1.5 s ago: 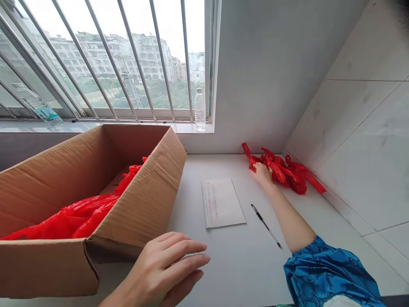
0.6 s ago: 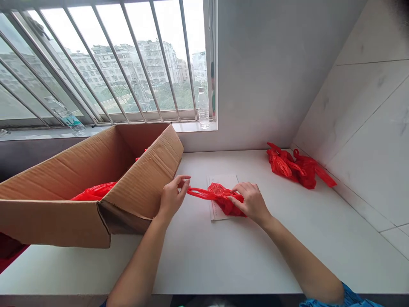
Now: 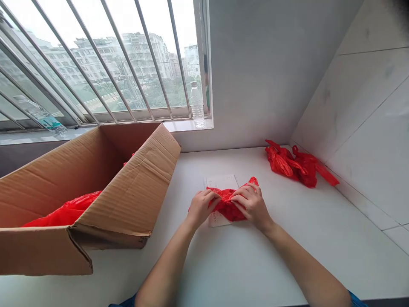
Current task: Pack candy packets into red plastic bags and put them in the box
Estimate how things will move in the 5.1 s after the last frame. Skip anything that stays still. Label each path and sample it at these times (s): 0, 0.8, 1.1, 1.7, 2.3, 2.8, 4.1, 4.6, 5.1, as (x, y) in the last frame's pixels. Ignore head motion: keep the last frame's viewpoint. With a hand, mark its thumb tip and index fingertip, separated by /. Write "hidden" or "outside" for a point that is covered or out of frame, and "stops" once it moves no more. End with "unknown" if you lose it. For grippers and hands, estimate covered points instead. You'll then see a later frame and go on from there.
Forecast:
red plastic bag of candy: (228, 205) (223, 198) (223, 201) (225, 200) (216, 216) (222, 207) (227, 208) (228, 211) (228, 211)
left hand: (219, 198)/(219, 202) (201, 191)/(203, 193) (206, 193)/(206, 183) (198, 194)/(199, 190) (198, 209)/(198, 214) (225, 214)/(215, 214) (210, 216)/(212, 206) (218, 203)/(222, 199) (215, 212)/(218, 202)
right hand: (235, 199)/(232, 202) (249, 189)/(248, 190) (246, 194)/(244, 186) (266, 189)/(270, 181) (224, 215)/(231, 223) (226, 228)/(225, 201) unknown

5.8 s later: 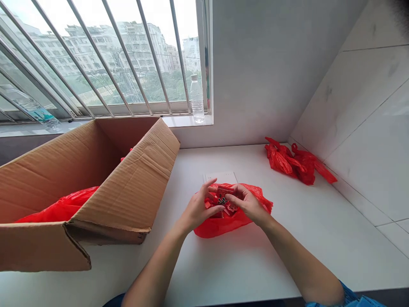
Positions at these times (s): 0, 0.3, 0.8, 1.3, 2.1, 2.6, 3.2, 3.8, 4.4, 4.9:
red plastic bag of candy: (228, 215) (227, 215) (228, 210) (223, 208) (225, 212) (223, 212) (224, 207) (223, 196) (228, 204) (225, 208)
dark red printed candy packet: (220, 201) (218, 208) (223, 212) (221, 208) (218, 201) (216, 206) (216, 206) hidden hidden hidden
left hand: (221, 204)/(217, 181) (217, 206)/(220, 201) (216, 206)/(210, 195) (210, 206)/(210, 185) (211, 194)/(211, 200) (207, 193)/(210, 194) (202, 213)/(200, 218) (184, 179)/(182, 180) (216, 162)/(221, 160) (227, 174)/(220, 171)
right hand: (227, 195)/(227, 195) (225, 204)/(223, 201) (228, 203)/(224, 202) unknown

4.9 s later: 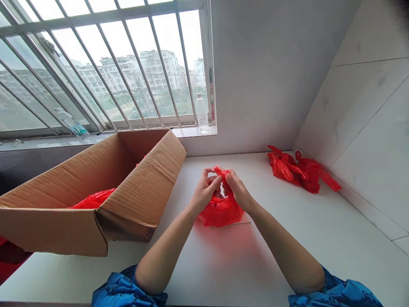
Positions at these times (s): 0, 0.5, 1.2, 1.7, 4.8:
red plastic bag of candy: (221, 208) (219, 207) (216, 212) (224, 217) hidden
left hand: (223, 177)/(218, 175) (215, 176)/(216, 175) (196, 193)/(198, 191) (221, 211)/(221, 202) unknown
right hand: (227, 173)/(216, 173) (223, 183)/(220, 185) (251, 225)/(249, 226) (222, 218)/(219, 194) unknown

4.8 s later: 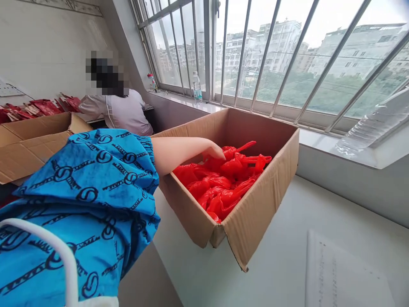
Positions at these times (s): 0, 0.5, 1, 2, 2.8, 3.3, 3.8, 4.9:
red plastic bag of candy: hidden (230, 153) (287, 170) (287, 170) hidden hidden hidden hidden

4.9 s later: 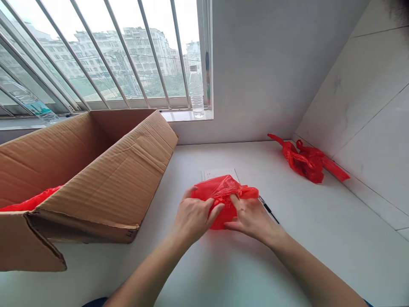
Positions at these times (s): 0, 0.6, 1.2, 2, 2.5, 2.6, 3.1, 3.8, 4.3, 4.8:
red plastic bag of candy: (222, 200) (225, 198) (228, 205) (230, 200) (230, 203) stops
red candy packet with white label: hidden hidden (211, 201) (203, 188) (220, 199) (222, 198) (226, 198) (225, 196) (225, 199) (224, 203)
left hand: (221, 206)/(212, 217) (194, 210)/(206, 192) (214, 206)/(209, 200) (204, 191)/(205, 185) (211, 198)/(222, 197) (212, 199)/(223, 194) (214, 197)/(217, 188) (212, 195)/(208, 180) (212, 193)/(215, 192) (213, 193)/(215, 199)
right hand: (221, 220)/(226, 202) (236, 206)/(235, 190) (231, 206)/(230, 198) (232, 203)/(233, 199) (227, 202)/(220, 194) (227, 200)/(222, 192) (233, 194)/(228, 185) (231, 197)/(227, 193) (230, 201)/(226, 195) (237, 192)/(233, 206)

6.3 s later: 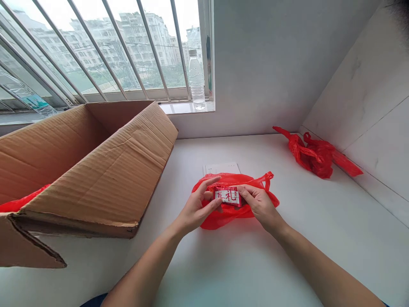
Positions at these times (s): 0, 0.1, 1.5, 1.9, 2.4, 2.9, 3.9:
red candy packet with white label: (227, 196) (226, 196) (226, 194) (226, 195) (233, 193) (238, 188) hidden
red and gold candy packet: hidden hidden hidden hidden (212, 190) (211, 190) (231, 196)
left hand: (221, 200)/(220, 179) (221, 199)/(219, 178) (218, 197)/(220, 180) (216, 202)/(222, 181) (202, 193)/(209, 191) (211, 196)/(206, 186) (220, 203)/(218, 186)
right hand: (239, 186)/(229, 192) (238, 189)/(227, 188) (235, 192)/(227, 186) (234, 192)/(226, 190) (237, 198)/(232, 194) (240, 191)/(234, 181) (236, 190)/(234, 202)

